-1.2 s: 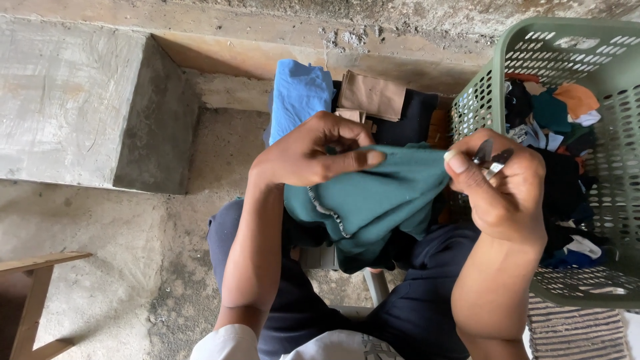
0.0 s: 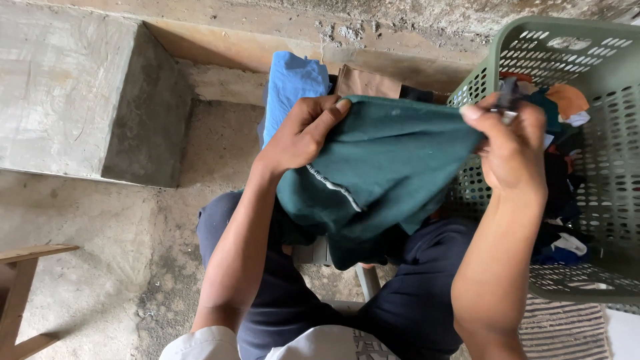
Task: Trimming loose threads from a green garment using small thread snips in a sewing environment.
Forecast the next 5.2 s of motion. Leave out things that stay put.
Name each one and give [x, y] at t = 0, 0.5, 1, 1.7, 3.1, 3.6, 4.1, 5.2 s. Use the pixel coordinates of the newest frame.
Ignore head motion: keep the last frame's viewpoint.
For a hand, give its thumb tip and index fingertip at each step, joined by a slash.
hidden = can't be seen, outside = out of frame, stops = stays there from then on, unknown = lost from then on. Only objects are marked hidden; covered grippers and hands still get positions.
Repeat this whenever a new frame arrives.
dark green garment: [372, 172] [354, 203] [386, 201] [386, 168] [364, 162] [332, 192] [333, 207] [352, 224]
small metal thread snips: [508, 102] [417, 140] [547, 117] [565, 116] [513, 98] [435, 122] [384, 136] [388, 148]
left hand: [348, 104]/[320, 127] [373, 142]/[347, 163] [359, 209]/[373, 181] [364, 126]/[330, 150] [308, 105]/[295, 123] [242, 187]/[215, 180] [275, 204]/[271, 166] [346, 201]/[366, 169]
right hand: [469, 112]/[476, 119] [385, 157]/[392, 153] [502, 128]/[507, 118] [533, 110]/[542, 100] [508, 110]/[499, 119] [434, 117]/[444, 136] [395, 122]/[404, 132] [349, 179]/[345, 192]

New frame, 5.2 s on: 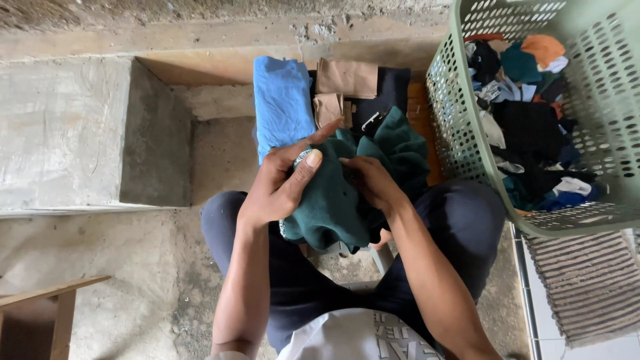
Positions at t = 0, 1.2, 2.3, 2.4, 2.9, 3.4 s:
dark green garment: [345, 190] [378, 175] [353, 155] [354, 145] [326, 142] [333, 147]
left hand: [322, 154]/[336, 123] [276, 158]/[266, 169] [259, 116]/[246, 116] [262, 128]/[243, 136] [252, 51]/[262, 85] [324, 72]/[308, 62]
right hand: [341, 155]/[340, 169] [496, 57]/[501, 72] [461, 101]/[471, 78] [460, 75]/[472, 70] [374, 56]/[377, 54] [375, 123]/[377, 121]

